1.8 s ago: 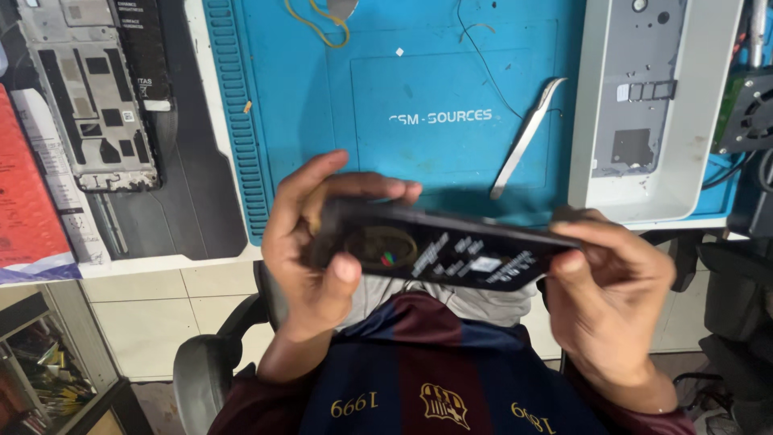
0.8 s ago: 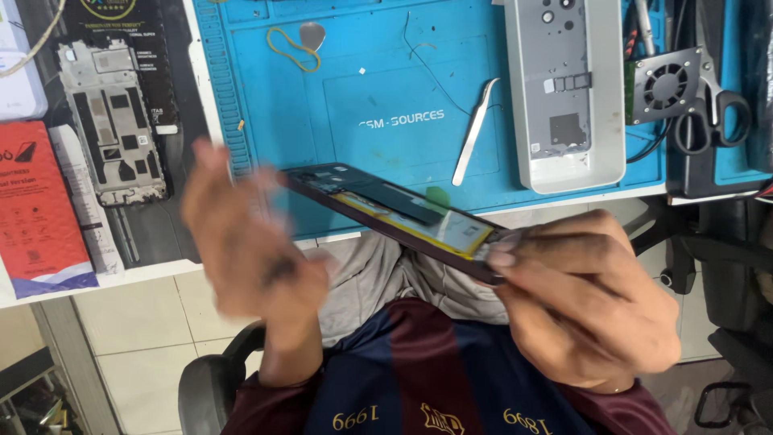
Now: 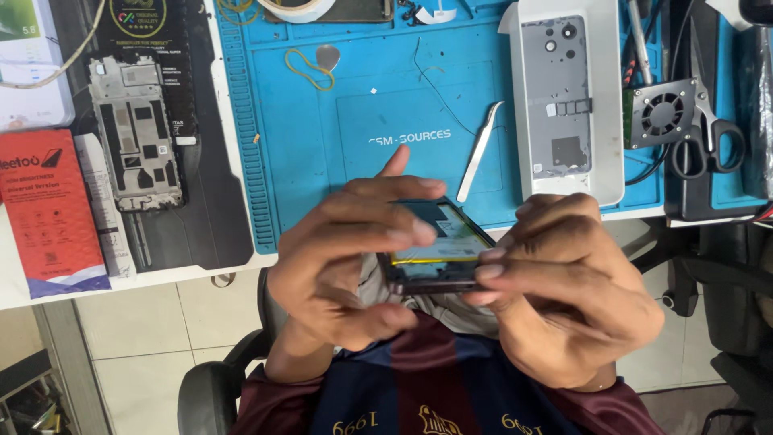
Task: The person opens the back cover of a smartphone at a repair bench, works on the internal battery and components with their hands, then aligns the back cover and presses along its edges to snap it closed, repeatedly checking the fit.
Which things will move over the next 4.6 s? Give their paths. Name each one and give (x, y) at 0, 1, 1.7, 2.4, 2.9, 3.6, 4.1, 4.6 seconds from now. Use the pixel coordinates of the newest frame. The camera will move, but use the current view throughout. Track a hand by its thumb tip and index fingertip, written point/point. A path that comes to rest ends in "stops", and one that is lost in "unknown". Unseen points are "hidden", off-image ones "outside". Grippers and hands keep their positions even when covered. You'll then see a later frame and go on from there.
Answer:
smartphone without its back cover: (435, 245) (383, 222) (397, 204) (426, 211) (440, 222) (442, 219) (432, 218) (426, 210)
left hand: (403, 290)/(399, 253) (318, 258)/(315, 228) (343, 228)/(335, 207) (410, 228)/(399, 211) (429, 238)/(417, 220) (397, 259)/(399, 207) (409, 247)/(409, 222) (398, 257)/(405, 214)
right hand: (471, 277)/(491, 263) (412, 250)/(438, 219) (440, 230)/(472, 196) (458, 238)/(491, 203) (434, 257)/(462, 217) (461, 258)/(479, 231) (423, 250)/(448, 216) (428, 243)/(452, 216)

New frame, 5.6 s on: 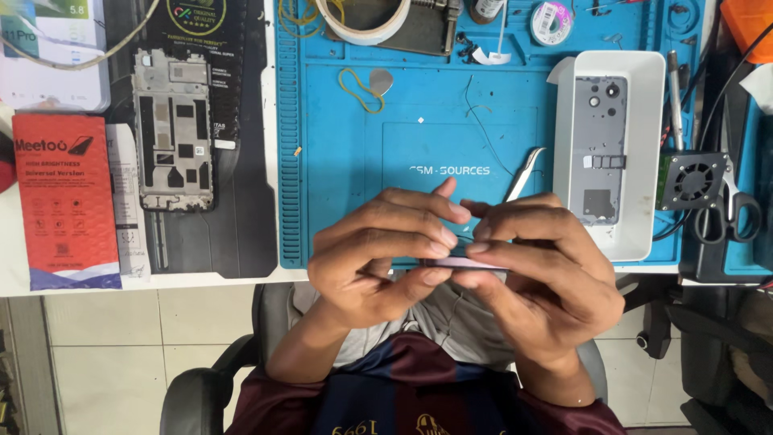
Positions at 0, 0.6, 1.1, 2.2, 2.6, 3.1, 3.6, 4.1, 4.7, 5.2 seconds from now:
smartphone without its back cover: (459, 250) (491, 253) (487, 242) (480, 258) (472, 265) (411, 244) (446, 275) (467, 286) (488, 313) (476, 285)
left hand: (445, 270)/(440, 245) (479, 274)/(476, 249) (490, 258)/(487, 220) (468, 281)/(467, 252) (455, 265)/(454, 231) (397, 290)/(387, 191) (434, 242)/(428, 210) (475, 256)/(467, 225) (502, 342)/(490, 304) (493, 350)/(488, 317)
right hand: (449, 273)/(482, 241) (482, 274)/(512, 250) (508, 254)/(533, 229) (486, 273)/(503, 243) (461, 277)/(498, 251) (388, 293)/(394, 253) (481, 235)/(478, 216) (494, 248)/(485, 238) (516, 345)/(511, 302) (498, 350)/(502, 324)

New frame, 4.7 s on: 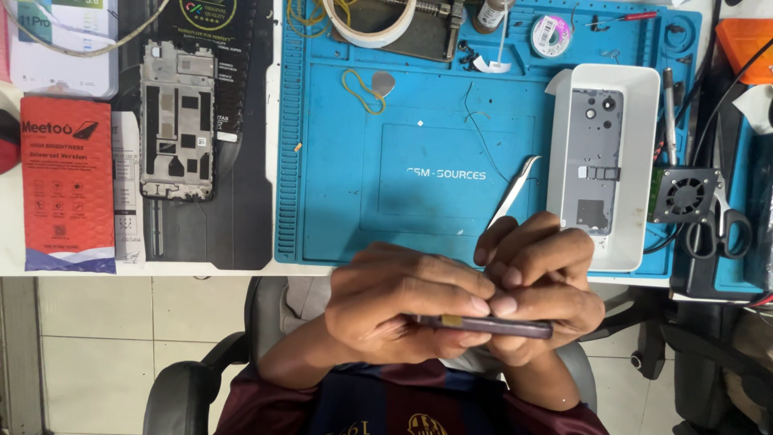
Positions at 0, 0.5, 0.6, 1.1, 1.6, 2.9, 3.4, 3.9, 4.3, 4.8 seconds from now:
smartphone without its back cover: (471, 308) (462, 282) (460, 278) (453, 268) (447, 263) (462, 223) (450, 251) (441, 274) (442, 279) (496, 291)
left hand: (483, 336)/(473, 298) (474, 345)/(470, 312) (473, 347)/(469, 317) (472, 332)/(463, 297) (450, 312)/(430, 291) (428, 237)/(437, 200) (439, 273)/(436, 247) (422, 364)/(418, 306) (426, 361)/(420, 332) (440, 326)/(460, 232)
right hand: (498, 340)/(495, 299) (481, 347)/(487, 322) (478, 357)/(486, 328) (479, 341)/(487, 309) (468, 332)/(470, 305) (475, 244)/(485, 198) (451, 275)/(473, 238) (444, 347)/(458, 308) (444, 355)/(456, 325) (582, 318)/(585, 286)

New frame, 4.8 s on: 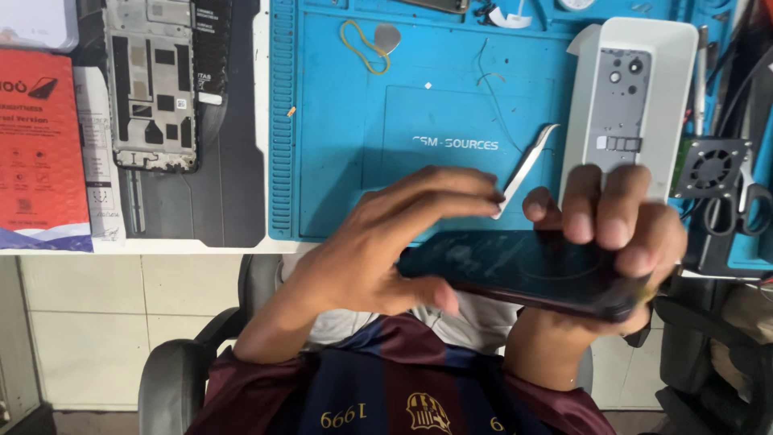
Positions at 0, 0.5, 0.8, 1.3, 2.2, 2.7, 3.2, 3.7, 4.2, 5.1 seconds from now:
smartphone without its back cover: (522, 273) (538, 259) (530, 238) (527, 238) (488, 189) (446, 213) (444, 212) (476, 238) (470, 244) (473, 245)
left hand: (462, 312)/(486, 208) (509, 354)/(504, 210) (523, 332)/(491, 194) (524, 321)/(485, 192) (447, 218)/(411, 137) (359, 121)/(489, 87) (368, 119)/(494, 103) (453, 215)/(520, 148) (443, 261)/(508, 186) (448, 264)/(508, 188)
right hand: (622, 304)/(624, 268) (629, 206)/(569, 167) (610, 302)/(575, 141) (578, 311)/(586, 130) (560, 187)/(447, 180) (503, 204)/(388, 211) (500, 205)/(387, 215) (521, 207)/(432, 286) (498, 215)/(438, 312) (497, 214)/(441, 315)

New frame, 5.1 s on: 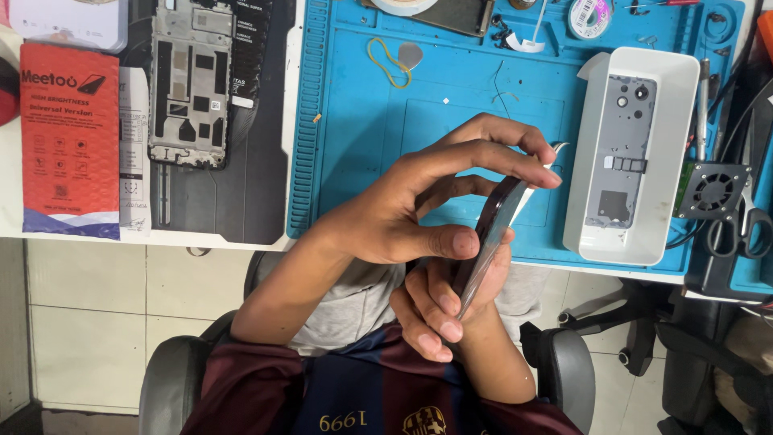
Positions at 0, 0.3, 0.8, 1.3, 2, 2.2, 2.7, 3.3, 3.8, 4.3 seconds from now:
smartphone without its back cover: (488, 244) (487, 242) (495, 245) (521, 218) (467, 206) (452, 207) (450, 207) (528, 186) (514, 184) (505, 178)
left hand: (468, 256)/(524, 191) (468, 254)/(522, 189) (472, 249)/(531, 178) (462, 183)/(486, 121) (442, 212)/(447, 157) (434, 210)/(436, 163) (432, 220)/(433, 170) (450, 191)/(459, 151) (452, 196)/(460, 174) (456, 195)/(447, 176)
right hand: (509, 221)/(454, 311) (508, 220)/(454, 309) (519, 222)/(457, 282) (579, 240)/(467, 189) (450, 262)/(514, 163) (439, 263)/(513, 164) (429, 256)/(519, 167) (592, 223)/(503, 155) (578, 195)/(492, 166) (581, 211)/(465, 153)

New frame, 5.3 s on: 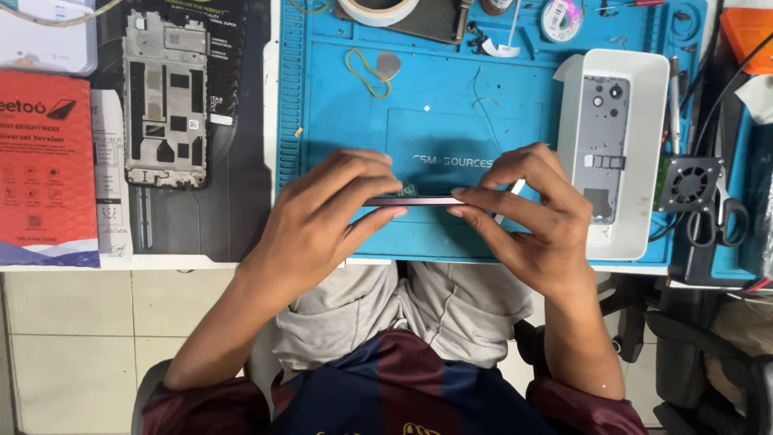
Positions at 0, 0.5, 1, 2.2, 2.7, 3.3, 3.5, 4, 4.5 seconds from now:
smartphone without its back cover: (423, 199) (419, 194) (427, 197) (458, 264) (479, 284) (487, 281) (480, 247) (491, 203) (482, 208)
left hand: (398, 215)/(392, 184) (397, 208)/(394, 194) (408, 273)/(388, 155) (445, 281)/(437, 196) (443, 290)/(450, 201) (445, 303)/(449, 206) (441, 270)/(430, 175) (524, 287)/(470, 161) (524, 278)/(441, 164)
right hand: (454, 213)/(459, 189) (448, 214)/(454, 190) (449, 229)/(457, 226) (488, 273)/(496, 222) (523, 207)/(530, 190) (528, 221)/(529, 203) (569, 233)/(541, 204) (526, 250)/(500, 158) (522, 237)/(477, 158)

